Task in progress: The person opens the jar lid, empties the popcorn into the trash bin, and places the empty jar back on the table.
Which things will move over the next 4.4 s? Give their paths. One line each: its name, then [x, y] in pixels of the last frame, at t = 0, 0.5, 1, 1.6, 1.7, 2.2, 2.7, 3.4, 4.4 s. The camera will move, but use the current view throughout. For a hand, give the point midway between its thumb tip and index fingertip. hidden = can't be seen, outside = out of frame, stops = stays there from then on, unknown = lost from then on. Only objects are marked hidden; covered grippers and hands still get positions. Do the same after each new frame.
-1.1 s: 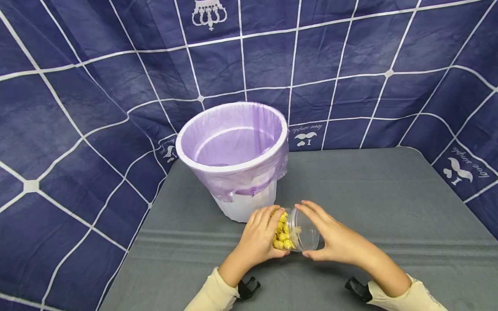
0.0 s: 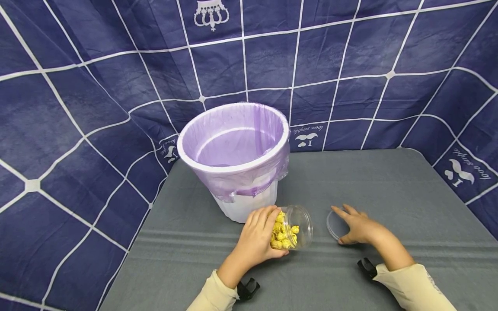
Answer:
clear plastic jar: [288, 227] [288, 227] [289, 228] [290, 229] [290, 229] [285, 226] [254, 209] [213, 122] [201, 103]
yellow popcorn: [284, 232] [284, 233] [285, 233] [285, 234] [285, 234] [282, 229] [256, 214] [217, 141] [205, 112]
left hand: [282, 234] [282, 234] [284, 234] [285, 235] [284, 235] [276, 233] [243, 217] [202, 124] [199, 103]
right hand: [336, 229] [333, 217] [318, 165] [289, 121] [286, 120] [280, 123] stops

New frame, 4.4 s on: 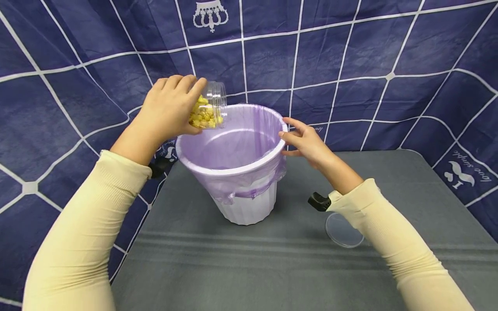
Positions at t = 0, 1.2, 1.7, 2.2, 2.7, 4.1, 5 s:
clear plastic jar: [199, 105] [208, 90] [216, 94] [213, 98] [217, 96] [285, 208] [292, 239]
left hand: [197, 105] [220, 93] [208, 99] [204, 96] [207, 93] [272, 211] [282, 244]

